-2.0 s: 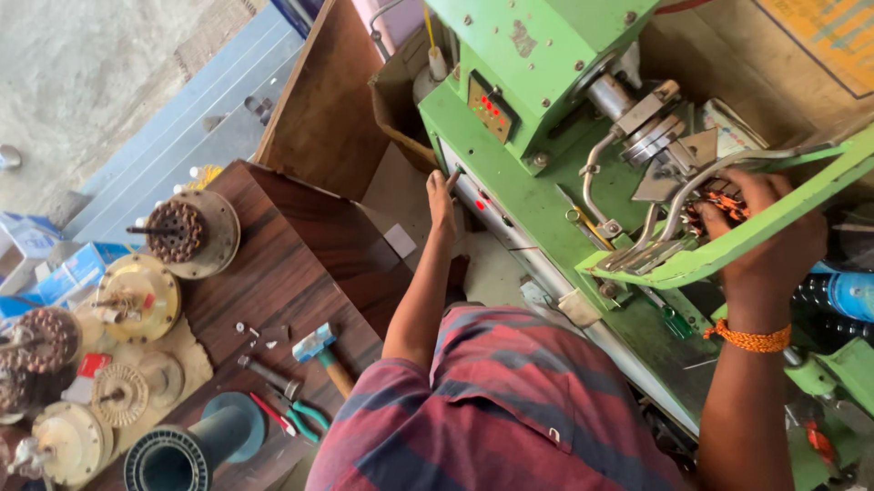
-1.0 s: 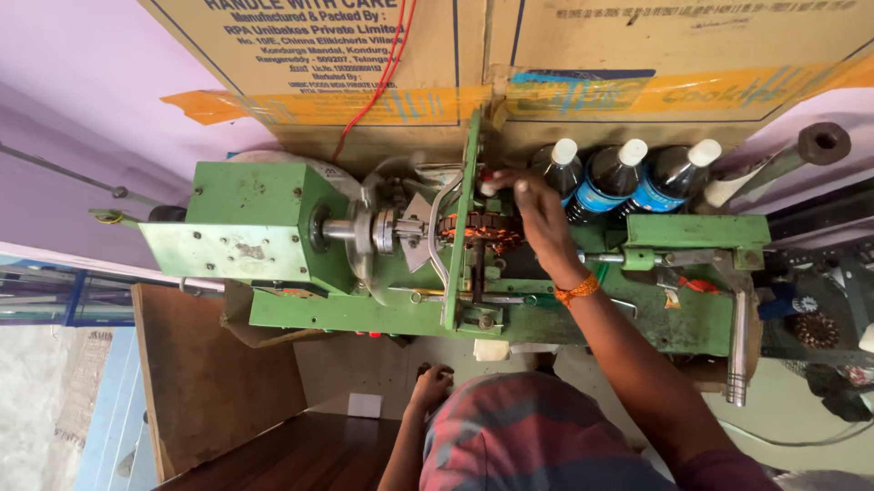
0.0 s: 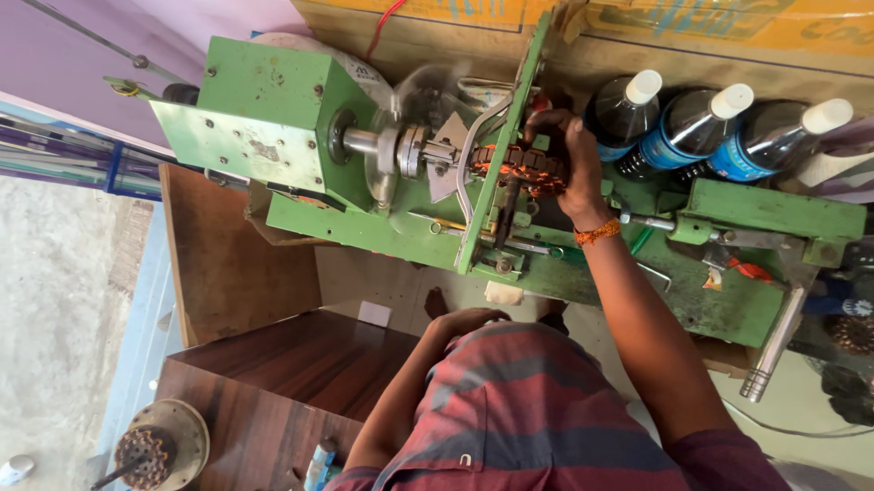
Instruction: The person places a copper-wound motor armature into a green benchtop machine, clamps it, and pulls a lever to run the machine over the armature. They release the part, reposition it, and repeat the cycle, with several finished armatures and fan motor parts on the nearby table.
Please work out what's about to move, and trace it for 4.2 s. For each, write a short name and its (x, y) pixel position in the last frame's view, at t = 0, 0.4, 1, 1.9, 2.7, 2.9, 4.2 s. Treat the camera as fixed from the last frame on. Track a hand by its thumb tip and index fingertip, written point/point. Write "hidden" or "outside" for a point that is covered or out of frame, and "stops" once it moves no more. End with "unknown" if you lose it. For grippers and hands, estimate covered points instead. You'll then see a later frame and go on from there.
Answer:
right hand: (581, 120)/(536, 124) (559, 124)/(533, 135) (553, 128)/(537, 122) (540, 235)/(564, 188) (595, 177)/(589, 151) (604, 138)/(578, 132) (549, 225)/(563, 186)

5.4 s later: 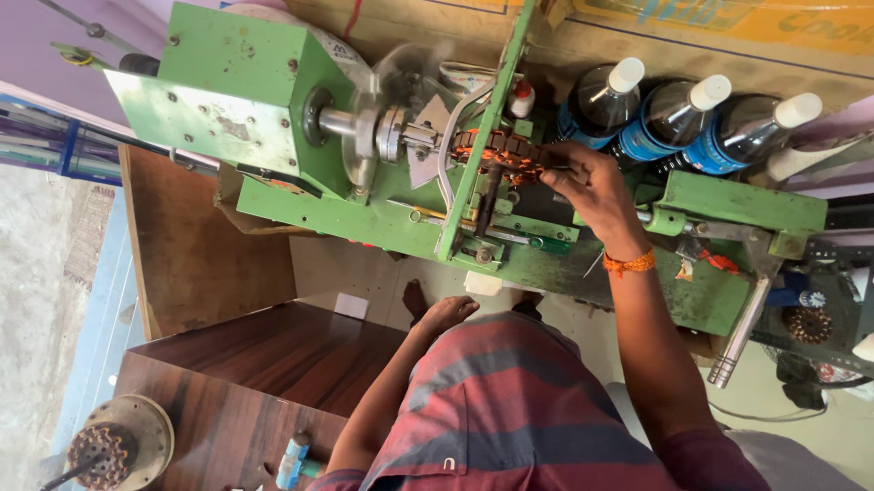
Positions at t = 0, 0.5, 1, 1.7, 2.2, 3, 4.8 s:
left hand: (482, 303)/(478, 305) (488, 297)/(481, 304) (485, 292)/(479, 299) (478, 305)/(475, 303) (480, 323)/(478, 317) (485, 322)/(488, 312) (440, 270)/(445, 231)
right hand: (544, 176)/(541, 151) (538, 170)/(542, 148) (546, 167)/(545, 151) (575, 171)/(584, 139) (561, 114)/(548, 110) (529, 96)/(520, 91) (780, 340)/(763, 350)

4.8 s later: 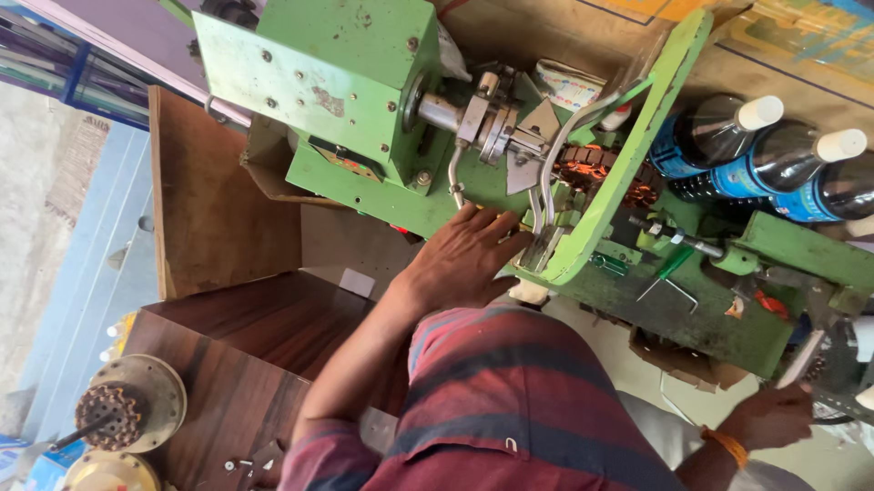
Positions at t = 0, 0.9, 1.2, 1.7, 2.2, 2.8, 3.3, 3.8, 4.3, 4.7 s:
copper-wound motor armature: (604, 173) (604, 173) (604, 173) (616, 177) (623, 169) (606, 166) (608, 161) (605, 169) stops
steel clamp lever: (798, 368) hidden hidden outside outside outside outside outside (849, 382) (823, 382)
left hand: (516, 282)/(527, 242) (515, 295)/(528, 235) (517, 283)/(533, 233) (526, 282)/(539, 239) (541, 277)/(546, 225) (548, 190)/(538, 154) (542, 172)/(554, 150) (447, 172)/(482, 133) (448, 176)/(490, 144) (450, 172)/(491, 141)

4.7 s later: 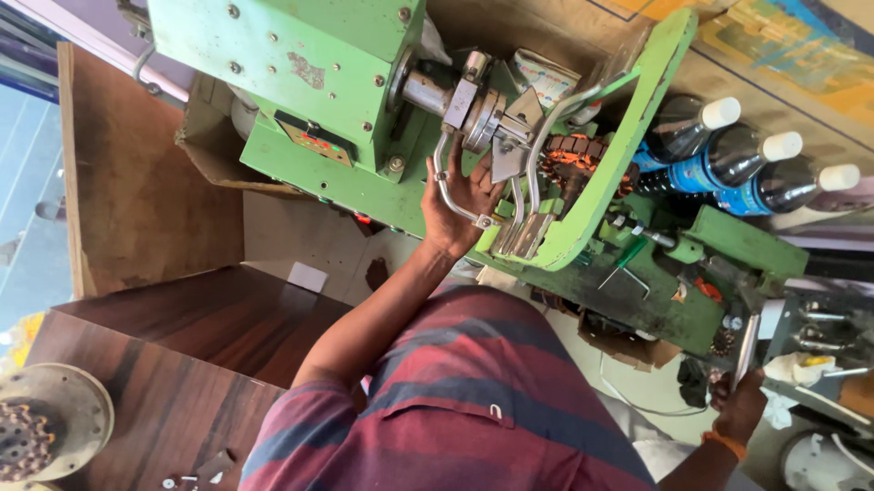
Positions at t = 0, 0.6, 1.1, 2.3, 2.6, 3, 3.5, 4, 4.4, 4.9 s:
steel clamp lever: (746, 353) (743, 353) (731, 348) (739, 367) (743, 379) stops
steel rotary winding head with bent arm: (474, 113) (474, 113) (474, 113) (480, 115) (475, 116) (459, 120) (451, 119) (475, 106) stops
left hand: (424, 158)/(464, 128) (423, 168)/(458, 136) (389, 177)/(398, 147) (494, 219)/(504, 195) (490, 211)/(499, 193) (485, 208)/(490, 193) (482, 206)/(485, 185) (471, 164)/(473, 140) (487, 70)/(484, 65) (503, 210)/(497, 184)
right hand: (767, 360)/(724, 370) (759, 367)/(734, 369) (746, 362)/(715, 363) (565, 167)/(560, 128) (557, 168)/(558, 130) (550, 166)/(554, 138) (545, 164)/(551, 137) (544, 166)/(549, 134) (553, 160)/(554, 129) (559, 156)/(563, 122)

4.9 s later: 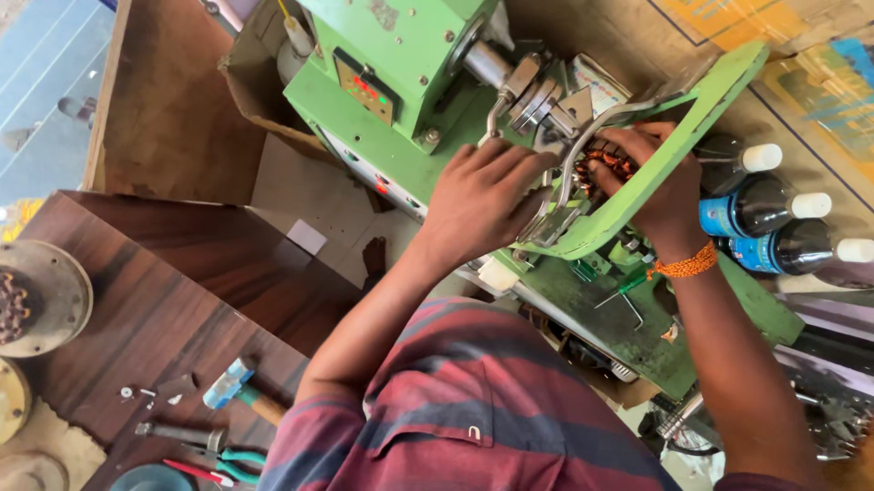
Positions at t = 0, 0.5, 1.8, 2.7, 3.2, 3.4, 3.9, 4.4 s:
copper-wound motor armature: (615, 170) (623, 169) (616, 170) (596, 173) stops
left hand: (528, 201)/(530, 174) (503, 245)/(532, 211) (407, 229)/(396, 211) (397, 220)/(365, 201) (439, 284)/(441, 269) (431, 284)/(431, 270) (419, 283)/(415, 267) (448, 313)/(453, 308)
right hand: (594, 165)/(607, 132) (682, 138)/(666, 115) (681, 157)/(676, 140) (655, 155)/(657, 145) (640, 149)/(625, 166) (637, 148)/(624, 167) (644, 150)/(623, 168) (645, 148)/(619, 159)

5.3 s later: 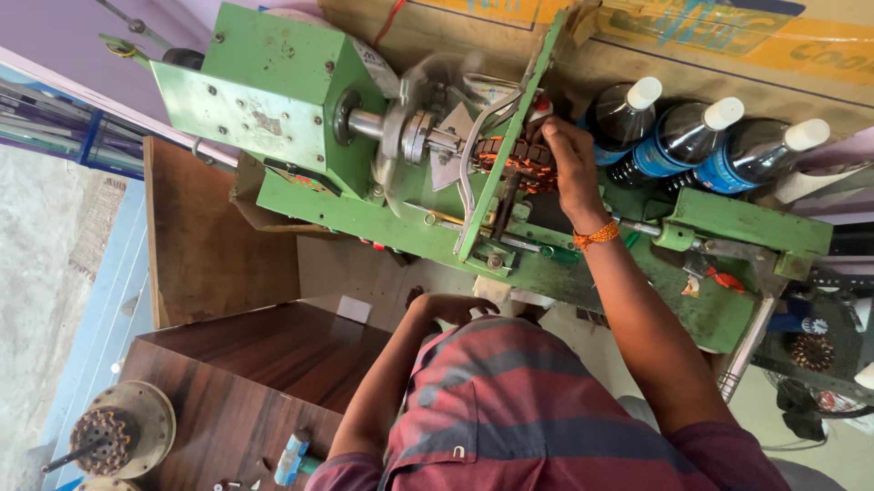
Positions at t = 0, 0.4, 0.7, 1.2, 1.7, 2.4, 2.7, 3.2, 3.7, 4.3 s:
left hand: (478, 328)/(483, 322) (476, 335)/(480, 330) (477, 329)/(479, 323) (481, 320)/(482, 313) (463, 322)/(461, 312) (459, 318)/(456, 311) (460, 318)/(457, 310) (461, 319)/(459, 312) (469, 315)/(460, 312) (477, 330)/(479, 331)

